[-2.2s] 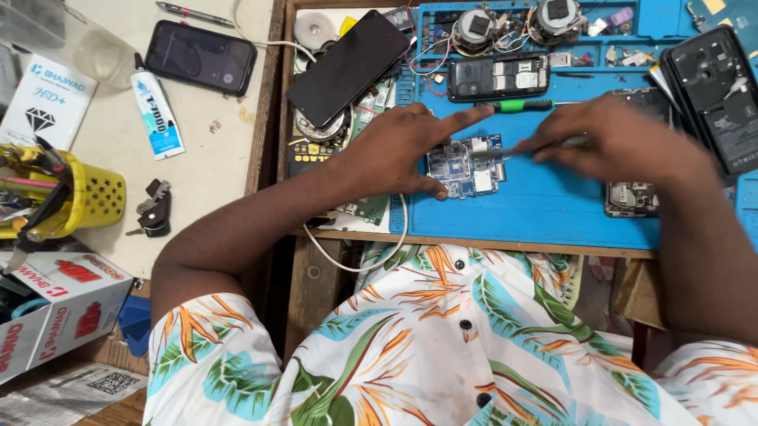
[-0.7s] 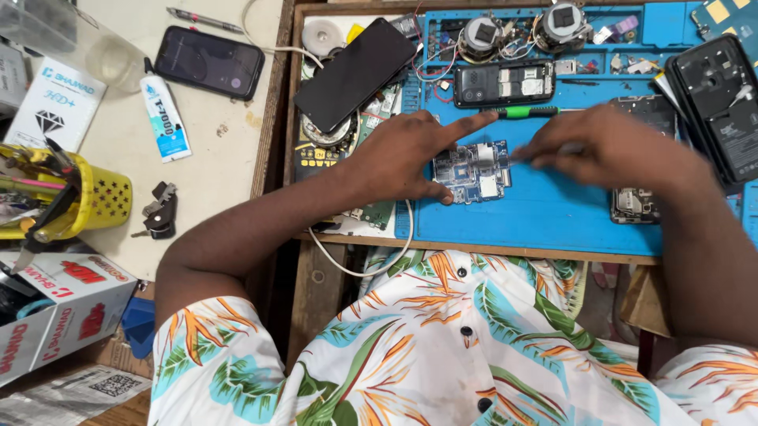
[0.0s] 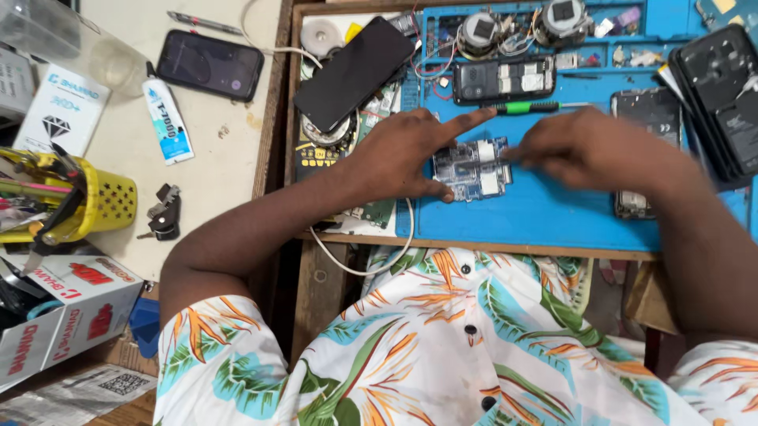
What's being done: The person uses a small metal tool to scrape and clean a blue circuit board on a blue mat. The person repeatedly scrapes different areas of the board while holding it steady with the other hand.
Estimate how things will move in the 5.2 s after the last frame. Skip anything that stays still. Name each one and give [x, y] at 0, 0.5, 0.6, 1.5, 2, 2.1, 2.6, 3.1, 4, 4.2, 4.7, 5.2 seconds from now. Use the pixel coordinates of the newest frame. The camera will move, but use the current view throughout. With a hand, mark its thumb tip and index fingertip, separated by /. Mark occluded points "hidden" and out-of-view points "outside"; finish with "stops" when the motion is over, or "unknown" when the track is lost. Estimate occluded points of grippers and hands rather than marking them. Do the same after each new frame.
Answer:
small gray cleaning brush with white end: [521, 159] [532, 166] [520, 174] [531, 158] [541, 152] [558, 143] [540, 139] [503, 160] [515, 161] [539, 157] [545, 161] [561, 144]
left hand: [444, 203]/[488, 108] [446, 201]/[492, 110] [444, 203]/[492, 115] [444, 202]/[496, 113] [444, 201]/[482, 131] [446, 201]/[477, 134] [441, 202]/[473, 124] [439, 200]/[482, 108] [441, 205]/[462, 140] [443, 203]/[452, 150] stops
right hand: [541, 172]/[504, 163] [537, 183]/[512, 173] [541, 186]/[514, 177] [543, 175]/[521, 165] [563, 165]/[546, 151] [570, 157]/[546, 147] [541, 161]/[523, 147] [526, 172]/[496, 160] [532, 170]/[506, 161] [559, 171]/[534, 160] [563, 171]/[536, 157] [566, 162]/[550, 145]

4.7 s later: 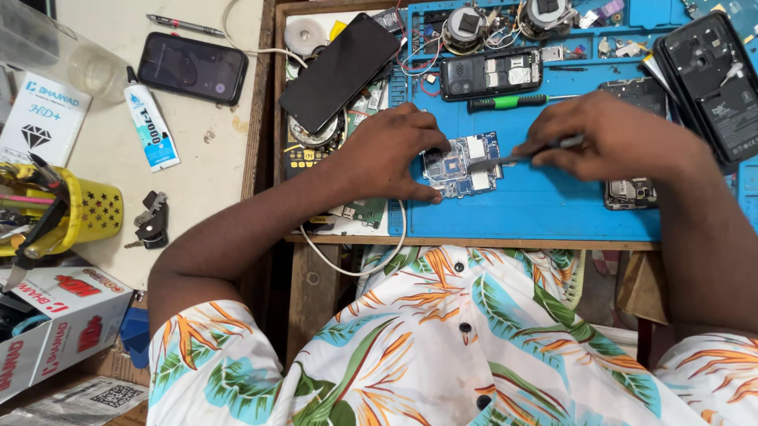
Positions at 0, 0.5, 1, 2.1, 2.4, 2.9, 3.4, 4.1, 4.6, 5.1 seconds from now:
small gray cleaning brush with white end: [533, 154] [549, 136] [538, 143] [518, 156] [512, 163] [520, 140] [522, 117] [508, 123] [502, 133] [499, 141]
right hand: [551, 163]/[524, 151] [555, 154]/[539, 137] [540, 160]/[525, 145] [541, 161]/[513, 146] [533, 168]/[511, 158] [550, 146]/[518, 136] [540, 141]/[506, 126] [525, 144]/[486, 132] [524, 159]/[474, 152] [520, 161]/[474, 150]

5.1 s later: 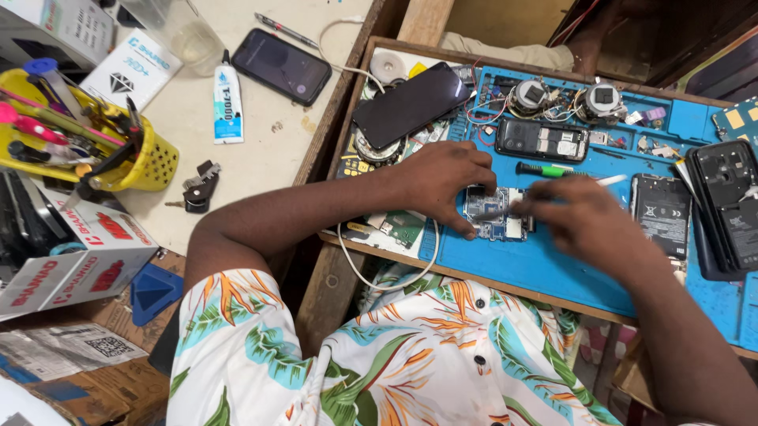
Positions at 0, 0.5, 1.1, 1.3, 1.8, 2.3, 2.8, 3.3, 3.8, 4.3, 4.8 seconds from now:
small gray cleaning brush with white end: [547, 200] [566, 184] [584, 188] [580, 189] [566, 198] [575, 198] [594, 184] [571, 197] [561, 206] [606, 181] [566, 199]
right hand: [561, 223]/[523, 202] [569, 214]/[541, 192] [592, 217]/[555, 194] [593, 225]/[553, 198] [584, 229]/[542, 207] [588, 228]/[548, 201] [597, 217]/[565, 191] [587, 237]/[542, 201] [585, 236]/[540, 212] [601, 216]/[569, 190] [582, 234]/[541, 204]

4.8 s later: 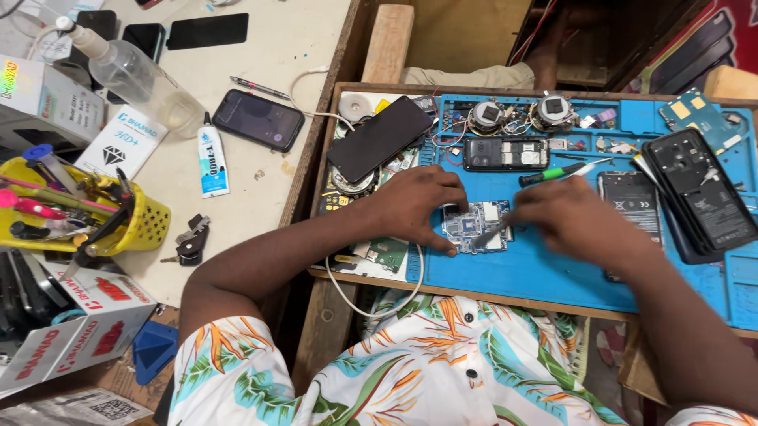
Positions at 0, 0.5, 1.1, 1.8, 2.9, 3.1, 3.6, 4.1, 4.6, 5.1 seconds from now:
small gray cleaning brush with white end: [533, 205] [552, 194] [564, 186] [554, 194] [550, 187] [541, 202] [538, 207] [558, 192] [555, 191] [550, 205]
right hand: [554, 235]/[511, 213] [557, 226]/[518, 203] [564, 220]/[529, 198] [561, 224]/[521, 201] [548, 219]/[513, 199] [553, 227]/[518, 207] [556, 240]/[512, 216] [555, 218]/[522, 201] [554, 228]/[517, 205] [569, 233]/[537, 223]

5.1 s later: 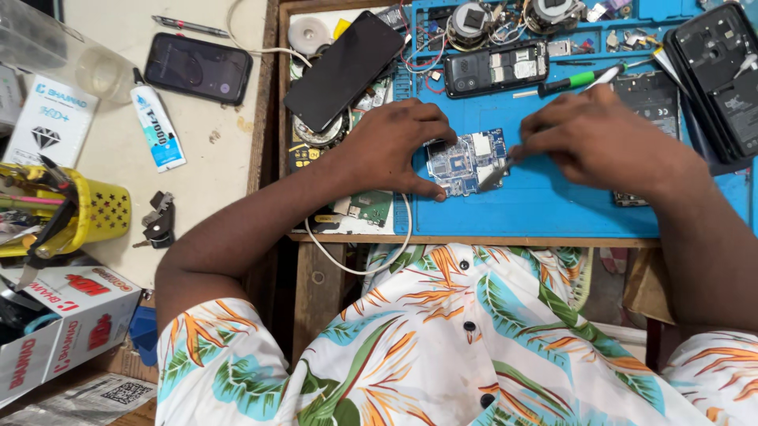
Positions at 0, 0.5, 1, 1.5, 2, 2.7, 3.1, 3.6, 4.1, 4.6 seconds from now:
small gray cleaning brush with white end: [547, 129] [564, 121] [566, 115] [573, 106] [541, 119] [516, 125] [498, 141] [520, 126] [513, 122] [503, 145]
left hand: [441, 202]/[451, 142] [439, 202]/[449, 144] [440, 201]/[450, 143] [441, 200]/[451, 141] [441, 204]/[451, 133] [438, 207]/[463, 105] [438, 206]/[462, 101] [432, 208]/[461, 97] [432, 205]/[465, 109] [432, 207]/[467, 115]
right hand: [570, 159]/[532, 152] [584, 155]/[534, 141] [569, 150]/[530, 137] [576, 142]/[535, 127] [548, 162]/[502, 137] [511, 152]/[472, 135] [510, 157]/[469, 152] [522, 148]/[475, 136] [532, 149]/[481, 142] [528, 166]/[477, 158]

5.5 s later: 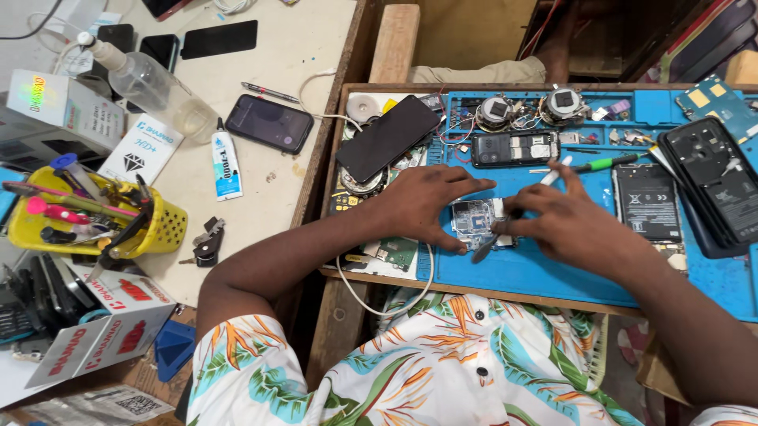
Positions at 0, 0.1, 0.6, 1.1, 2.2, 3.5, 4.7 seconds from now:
small gray cleaning brush with white end: [522, 208] [545, 185] [527, 198] [552, 174] [536, 193] [511, 193] [512, 189]
left hand: [458, 253]/[493, 182] [457, 254]/[491, 182] [456, 252]/[492, 181] [458, 254]/[492, 182] [456, 253]/[490, 183] [454, 253]/[489, 183] [446, 235]/[477, 155]
right hand: [548, 231]/[501, 222] [559, 223]/[512, 205] [552, 224]/[503, 212] [560, 209]/[520, 193] [554, 215]/[514, 199] [524, 224]/[490, 199] [517, 207]/[483, 183]

